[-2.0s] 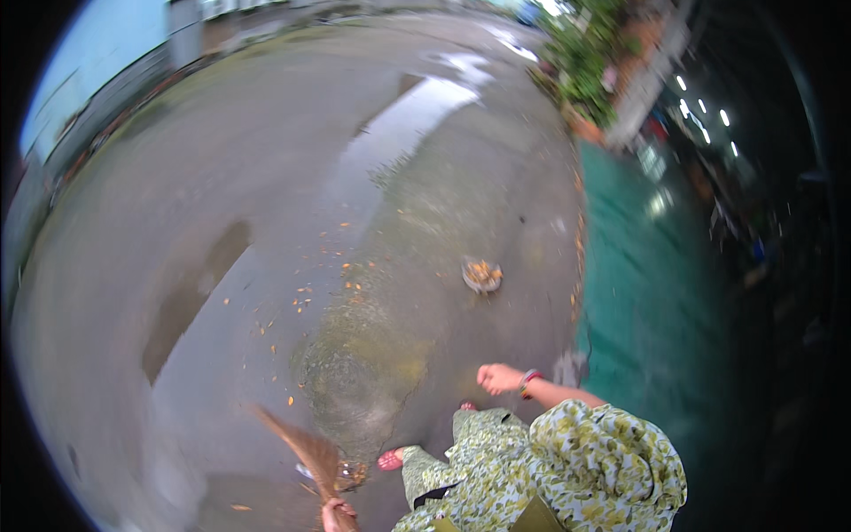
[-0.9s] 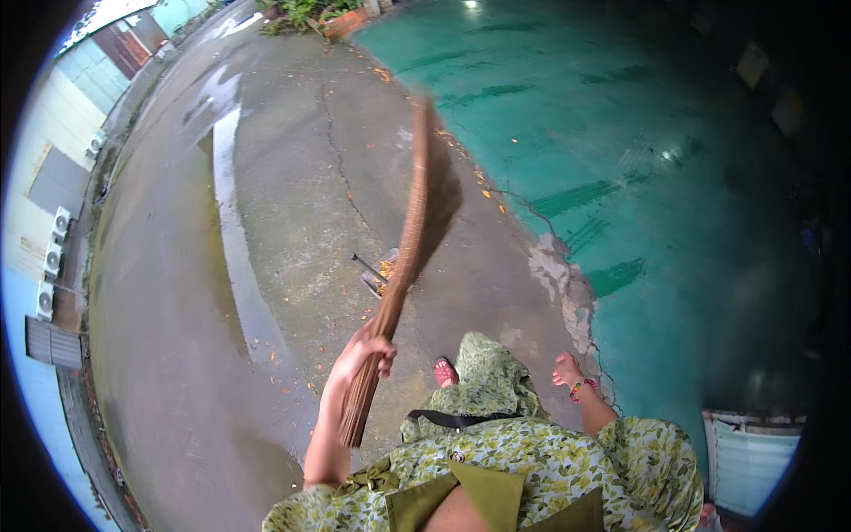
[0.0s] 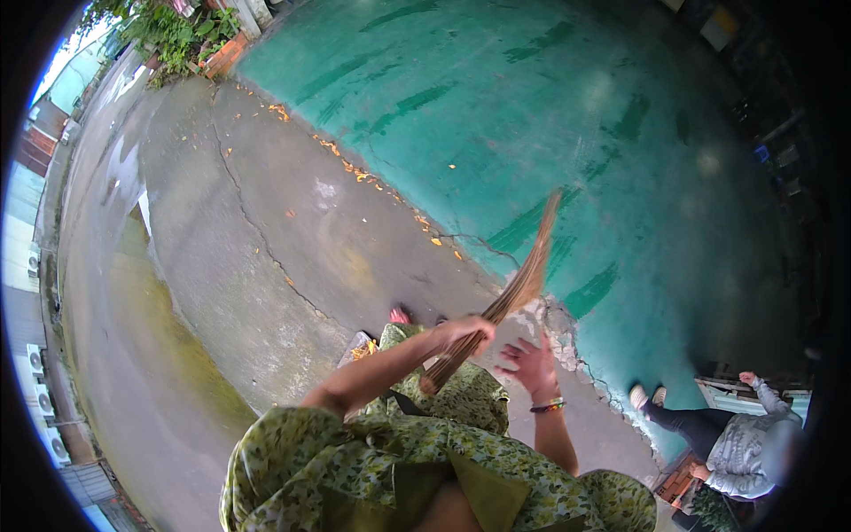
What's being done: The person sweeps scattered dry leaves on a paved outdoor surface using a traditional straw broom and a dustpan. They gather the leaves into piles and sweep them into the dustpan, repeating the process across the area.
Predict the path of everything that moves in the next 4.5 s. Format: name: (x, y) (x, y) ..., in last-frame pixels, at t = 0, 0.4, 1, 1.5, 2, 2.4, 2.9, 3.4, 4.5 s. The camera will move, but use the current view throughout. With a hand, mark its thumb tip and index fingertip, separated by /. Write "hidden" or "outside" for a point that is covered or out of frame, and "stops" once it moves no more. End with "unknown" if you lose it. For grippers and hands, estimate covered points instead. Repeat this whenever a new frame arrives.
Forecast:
straw broom: (512, 293) (515, 188) (363, 151) (517, 137) (337, 142) (361, 174) (375, 270) (342, 265) (338, 250)
left hand: (492, 335)/(487, 338) (511, 236)/(508, 236) (391, 201)/(390, 206) (255, 276)/(253, 274) (270, 238)/(274, 235) (349, 224)/(351, 231) (355, 302)/(348, 305) (327, 325)/(328, 318) (320, 282)/(321, 283)
right hand: (546, 334)/(516, 338) (473, 242)/(475, 243) (373, 224)/(378, 226) (495, 163)/(496, 166) (347, 180)/(349, 186) (312, 237)/(320, 240) (324, 284)/(323, 285) (284, 336)/(296, 336) (288, 287)/(292, 290)

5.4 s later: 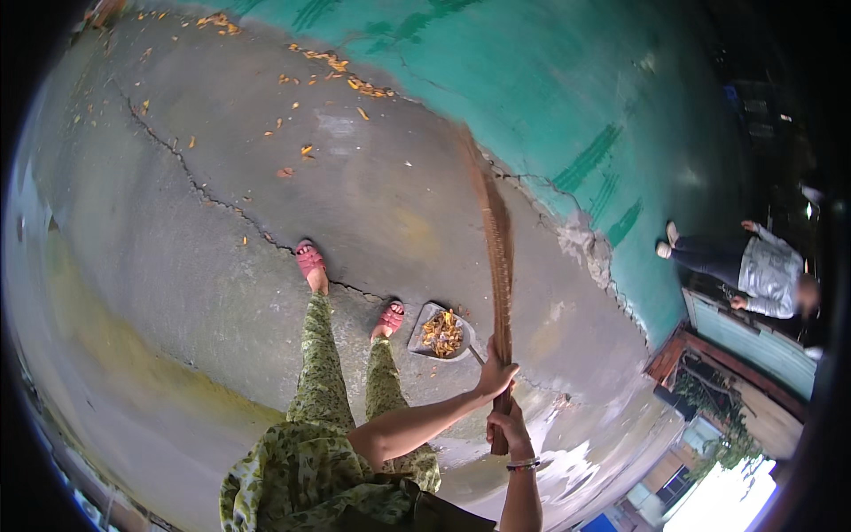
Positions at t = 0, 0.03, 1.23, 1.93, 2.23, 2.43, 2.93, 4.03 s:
straw broom: (500, 279) (508, 282) (265, 171) (254, 236) (333, 235) (468, 269) (248, 126) (421, 146)
left hand: (514, 361)/(493, 331) (518, 361)/(500, 332) (321, 224)/(300, 213) (299, 301)/(290, 294) (381, 332)/(358, 307) (466, 337)/(465, 321) (268, 177)/(270, 167) (422, 231)/(432, 230)
right hand: (489, 409)/(492, 396) (492, 408)/(494, 394) (325, 288)/(326, 280) (288, 358)/(292, 355) (361, 397)/(364, 389) (417, 369)/(422, 376) (222, 227)/(226, 232) (368, 232)/(357, 256)

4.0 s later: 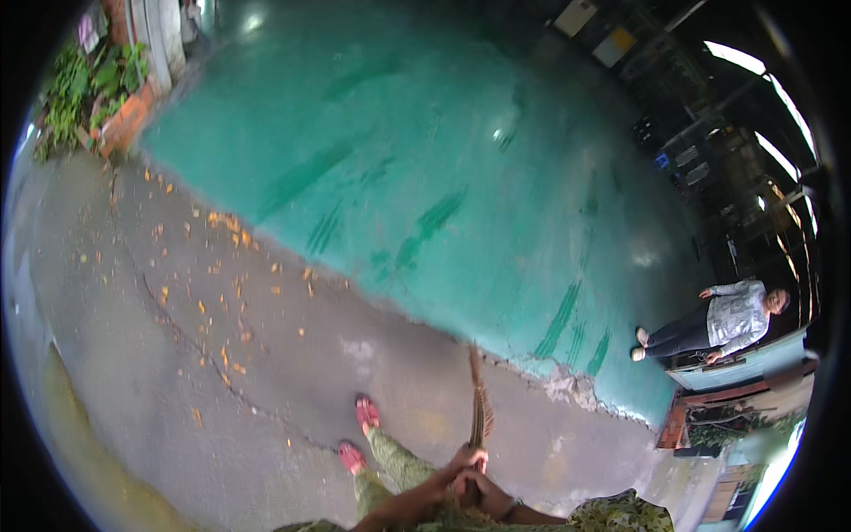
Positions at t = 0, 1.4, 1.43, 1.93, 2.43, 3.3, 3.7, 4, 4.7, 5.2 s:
straw broom: (479, 415) (289, 370) (292, 370) (295, 395) (280, 420) (291, 392) (264, 388) (259, 357) (226, 323) (187, 281)
left hand: (482, 460)/(484, 455) (339, 428)/(326, 411) (338, 426)/(324, 409) (351, 440)/(329, 428) (311, 480)/(300, 461) (311, 428)/(310, 426) (310, 433)/(285, 412) (284, 413)/(277, 394) (265, 371)/(262, 356) (227, 315)/(213, 312)
right hand: (463, 472)/(460, 485) (330, 478)/(335, 472) (330, 479)/(336, 471) (347, 487)/(354, 494) (290, 517)/(293, 522) (268, 450)/(270, 455) (293, 479)/(297, 482) (262, 452)/(264, 457) (238, 415)/(242, 420) (214, 355)/(220, 362)

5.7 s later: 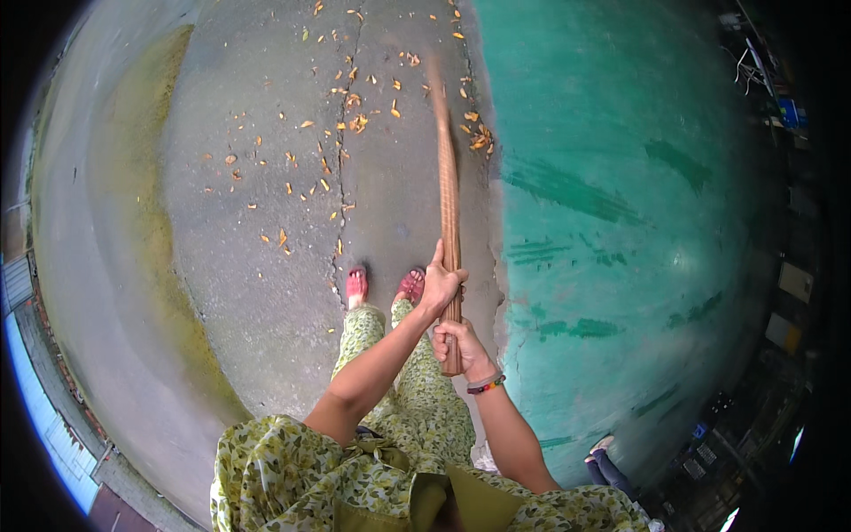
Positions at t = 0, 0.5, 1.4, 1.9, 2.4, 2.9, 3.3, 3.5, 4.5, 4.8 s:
straw broom: (448, 206) (444, 160) (416, 140) (306, 151) (381, 112) (362, 46) (406, 28) (436, 31) outside outside
left hand: (463, 271)/(440, 240) (459, 234)/(439, 203) (444, 219)/(419, 191) (320, 216)/(316, 204) (409, 205)/(389, 184) (374, 91)/(362, 88) (431, 89)/(401, 74) (434, 84)/(422, 77) (422, 23)/(415, 26) outside
right hand: (440, 319)/(441, 327) (437, 278)/(439, 287) (422, 263)/(423, 271) (296, 253)/(299, 258) (369, 247)/(371, 257) (349, 103)/(353, 107) (408, 111)/(412, 119) (391, 94)/(392, 98) (388, 12)/(388, 14) outside

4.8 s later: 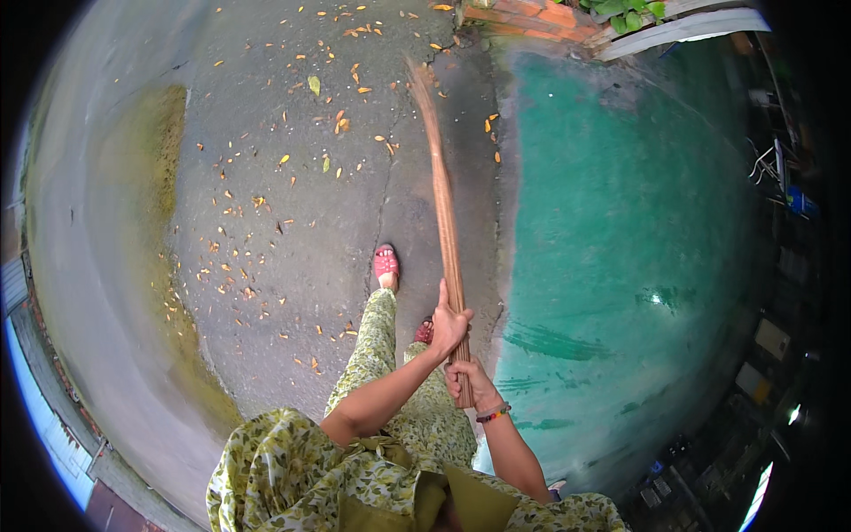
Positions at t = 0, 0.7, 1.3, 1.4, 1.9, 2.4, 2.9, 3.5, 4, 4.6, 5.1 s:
straw broom: (445, 219) (472, 181) (467, 183) (467, 173) (334, 193) (503, 112) (389, 74) (440, 56) (481, 49) (484, 64) (508, 126)
left hand: (469, 310)/(442, 280) (474, 239)/(465, 214) (482, 243)/(464, 220) (497, 248)/(470, 221) (382, 243)/(364, 237) (514, 173)/(495, 158) (461, 144)/(412, 130) (451, 109)/(442, 102) (512, 114)/(501, 116) (529, 137)/(517, 137) (522, 188)/(517, 191)
right hand: (452, 357)/(454, 367) (441, 268)/(442, 276) (460, 277)/(464, 285) (484, 295)/(488, 302) (391, 284)/(398, 289) (489, 203)/(489, 209) (490, 186)/(494, 191) (425, 125)/(427, 131) (489, 127)/(487, 134) (523, 165)/(519, 165) (510, 206)/(508, 212)

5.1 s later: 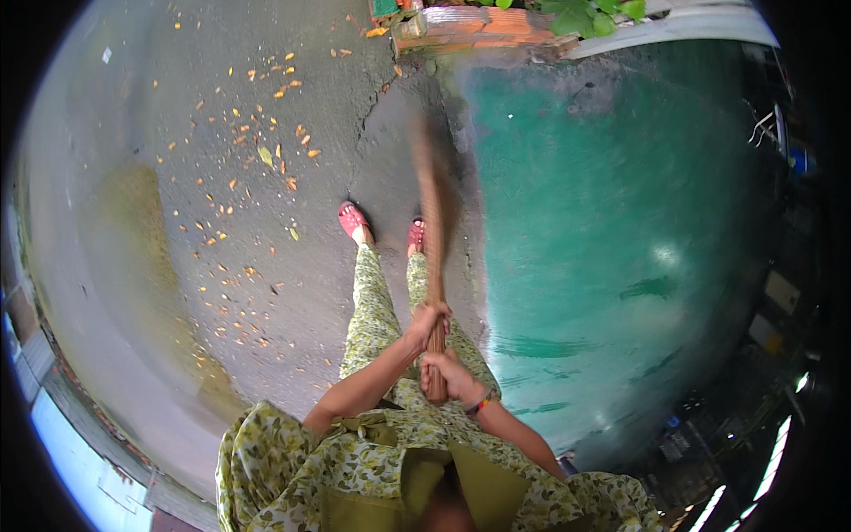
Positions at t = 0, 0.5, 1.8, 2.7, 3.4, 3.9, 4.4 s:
straw broom: (433, 246) (482, 186) (348, 167) (219, 95) (273, 55) (257, 76) (192, 141)
left hand: (451, 307)/(448, 308) (499, 258)/(494, 258) (382, 220)/(383, 223) (262, 112)/(257, 116) (320, 77)/(302, 85) (292, 112)/(285, 109) (246, 141)/(234, 156)
right hand: (428, 352)/(428, 354) (465, 311)/(468, 308) (355, 274)/(359, 278) (241, 148)/(247, 152) (302, 106)/(308, 110) (265, 158)/(269, 157) (244, 193)/(250, 194)

